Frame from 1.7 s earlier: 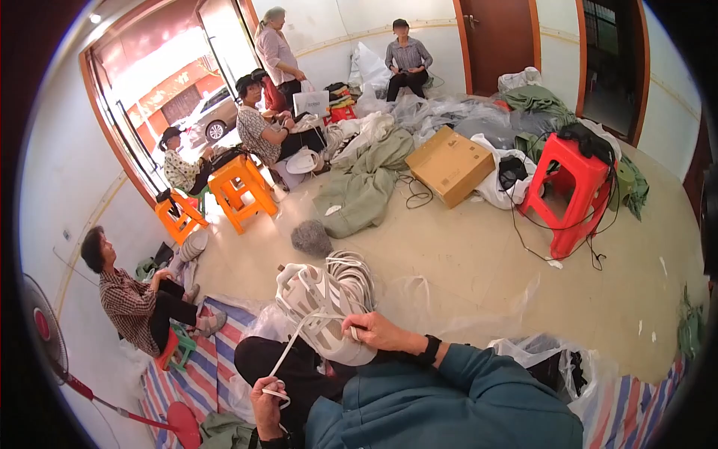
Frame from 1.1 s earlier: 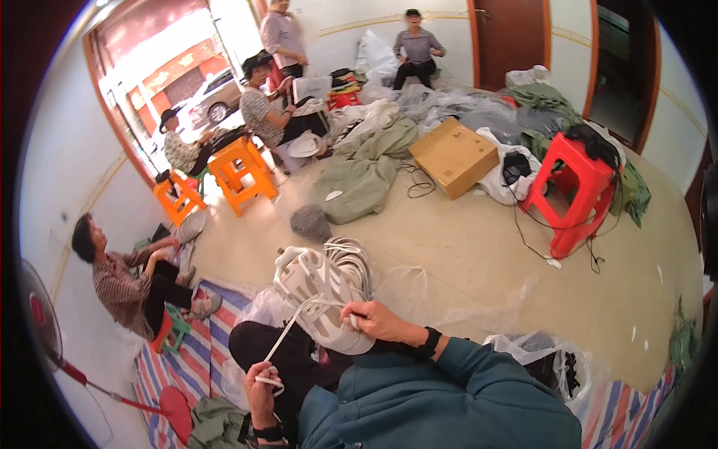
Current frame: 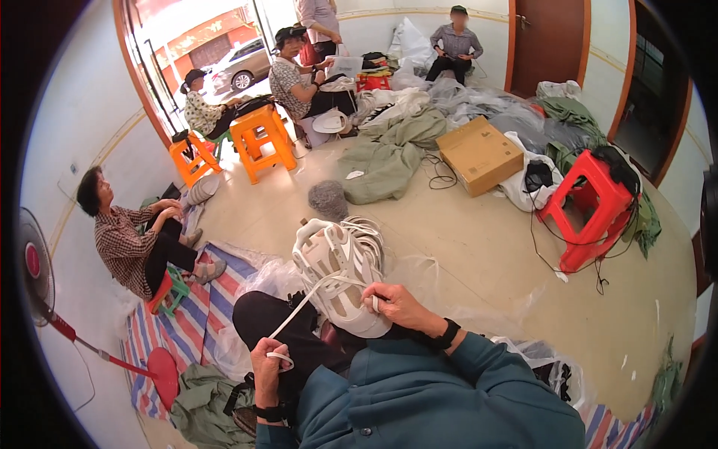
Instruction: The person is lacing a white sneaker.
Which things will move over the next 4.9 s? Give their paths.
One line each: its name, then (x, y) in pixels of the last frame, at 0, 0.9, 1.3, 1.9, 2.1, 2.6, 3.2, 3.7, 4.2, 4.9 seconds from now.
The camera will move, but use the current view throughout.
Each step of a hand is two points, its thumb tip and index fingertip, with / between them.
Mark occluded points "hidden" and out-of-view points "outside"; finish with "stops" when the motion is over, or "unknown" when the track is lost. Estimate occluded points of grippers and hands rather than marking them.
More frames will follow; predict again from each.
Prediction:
white shoelace: (331, 280) (334, 279) (328, 280) (334, 279) (339, 279) (346, 278) stops
left hand: (284, 345)/(283, 347) (313, 349)/(312, 341) (339, 374)/(346, 358) (334, 376)/(330, 364) (339, 371)/(335, 362) (341, 357)/(336, 359) (312, 333)/(315, 340) (306, 299)/(311, 302) (314, 284)/(319, 288) (322, 286)/(326, 292)
right hand: (367, 300)/(366, 301) (385, 302)/(375, 301) (360, 360)/(338, 352) (358, 360)/(341, 357) (351, 360)/(342, 359) (350, 360)/(351, 356) (362, 322)/(353, 320) (387, 268)/(376, 264) (370, 253)/(361, 248) (367, 253)/(357, 245)

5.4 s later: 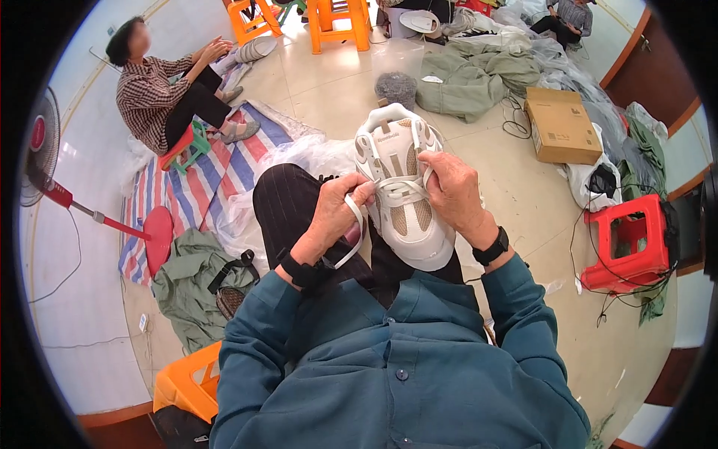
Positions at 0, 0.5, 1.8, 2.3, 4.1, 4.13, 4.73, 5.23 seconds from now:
white and beige sneaker: (404, 189) (405, 185) (397, 187) (403, 195) (429, 213) stops
white shoelace: (399, 189) (401, 185) (397, 191) (399, 198) (425, 219) (425, 219) (422, 213) (432, 217)
left hand: (372, 185)/(372, 192) (373, 178)/(370, 188) (371, 184)/(362, 188) (374, 189)/(379, 165) (397, 212)/(405, 210) (397, 212)/(405, 210) (395, 206)/(404, 204) (400, 201)/(416, 202)
right hand: (433, 169)/(423, 155) (437, 162)/(427, 151) (427, 172)/(421, 159) (431, 186)/(426, 171) (452, 221)/(445, 197) (454, 221)/(446, 197) (447, 188)/(444, 174) (453, 200)/(454, 196)

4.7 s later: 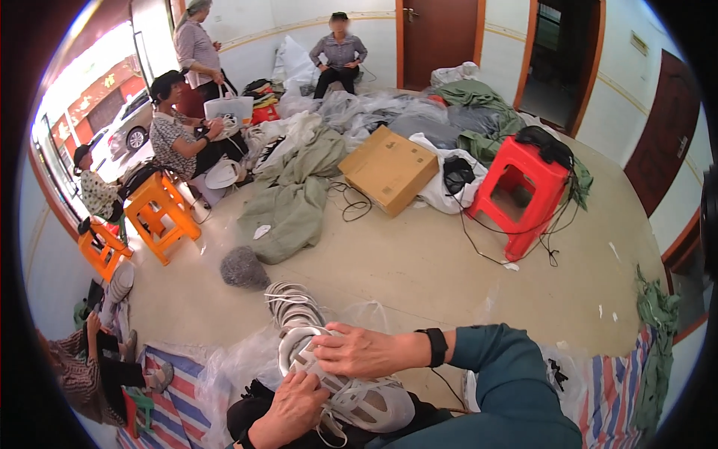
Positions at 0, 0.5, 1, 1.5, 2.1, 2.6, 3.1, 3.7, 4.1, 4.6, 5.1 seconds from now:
white and beige sneaker: (346, 384) (351, 382) (350, 383) (345, 385) (341, 384) (343, 378) (344, 381) (346, 374) (350, 370) (343, 369) (347, 374)
white shoelace: (342, 397) (352, 390) (350, 387) (342, 389) (333, 387) (333, 381) (334, 384) (347, 378) (346, 369) stops
left hand: (321, 405)/(325, 399) (320, 402)/(331, 393) (314, 400)/(327, 394) (306, 406)/(316, 397) (306, 396)/(312, 390) (305, 393)/(314, 383) (296, 391)/(315, 384) (337, 370)/(330, 366) (335, 364)/(332, 356) (320, 365)/(319, 365) (332, 376)/(331, 373)
right hand: (342, 366)/(330, 359) (356, 362)/(354, 358) (349, 365)/(341, 362) (339, 369)/(330, 364) (331, 369)/(326, 361) (327, 362)/(329, 355) (319, 365)/(326, 359) (337, 360)/(339, 354) (341, 353)/(342, 349) (330, 358)/(334, 353) (335, 361)/(336, 355)

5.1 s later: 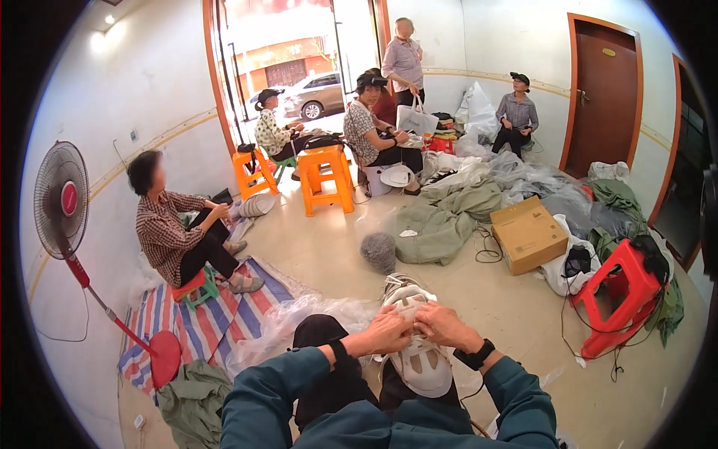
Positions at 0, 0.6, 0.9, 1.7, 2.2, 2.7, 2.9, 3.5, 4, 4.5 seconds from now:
white and beige sneaker: (417, 342) (411, 332) (411, 335) (414, 332) (428, 324) (426, 321) (425, 329) (417, 335) (410, 327) (421, 333)
white shoelace: (415, 337) (408, 341) (409, 342) (405, 344) (397, 343) (394, 342) (407, 349) (413, 338) (407, 339) (425, 333)
left hand: (406, 337)/(407, 336) (442, 392)/(448, 386) (454, 378)/(454, 373) (467, 370)/(466, 366) (472, 349)/(479, 342) (467, 358)/(471, 349) (467, 360)/(471, 352) outside/(479, 442) (461, 366)/(482, 346) (412, 335)/(409, 329)
right hand: (417, 326)/(420, 324) (412, 324)/(419, 322) (413, 325)/(419, 322) (398, 331)/(402, 327) (281, 404)/(284, 398) (353, 387)/(342, 376) (427, 352)/(424, 345) (451, 357)/(451, 348) (435, 348)/(440, 344) (436, 344)/(440, 330)

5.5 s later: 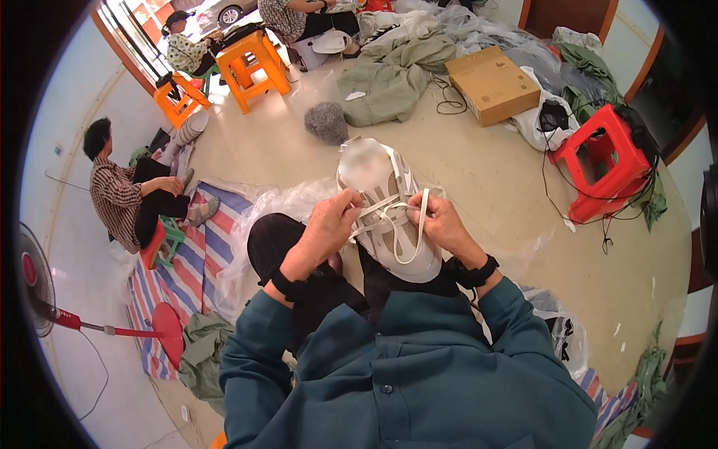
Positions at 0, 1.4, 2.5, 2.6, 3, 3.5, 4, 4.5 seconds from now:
left hand: (357, 210)/(356, 204) (274, 226)/(273, 226) (222, 249)/(222, 250) (231, 244)/(231, 243) (348, 246)/(355, 234) (375, 250)/(379, 241) (375, 232)/(376, 220) (368, 209)/(364, 204)
right hand: (409, 213)/(410, 209) (423, 178)/(415, 181) (416, 203)/(410, 183) (414, 205)/(409, 184) (416, 212)/(409, 203) (458, 276)/(454, 271) (450, 196)/(448, 182) (401, 199)/(402, 195)

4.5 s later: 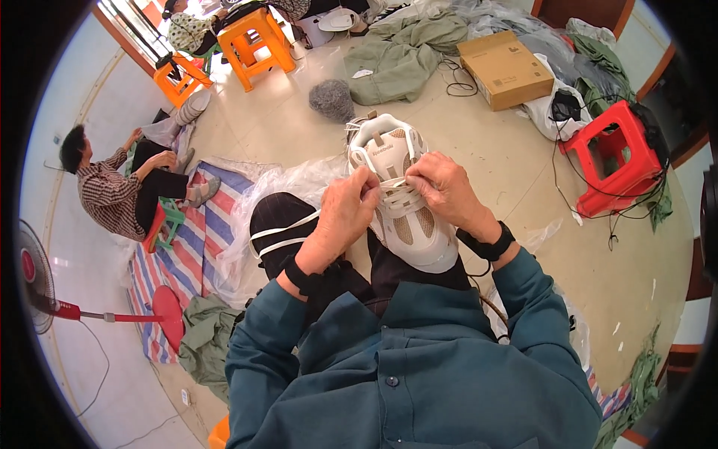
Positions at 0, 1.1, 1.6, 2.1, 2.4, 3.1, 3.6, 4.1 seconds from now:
white shoelace: (395, 186) (405, 183) (405, 183) (413, 181) (400, 184) (395, 187) stops
left hand: (375, 191)/(371, 186) (380, 205)/(377, 199) (380, 203)/(382, 189) (386, 201)/(385, 187) (372, 194)/(367, 184) (340, 199)/(347, 193) (316, 225)/(325, 214) (250, 247)/(247, 249)
right hand: (411, 181)/(412, 177) (557, 119)/(547, 122) (588, 80)/(582, 84) (556, 83)/(557, 89) (464, 125)/(461, 122) (405, 145)/(395, 136) (411, 146)/(402, 140) (409, 148)/(401, 139)

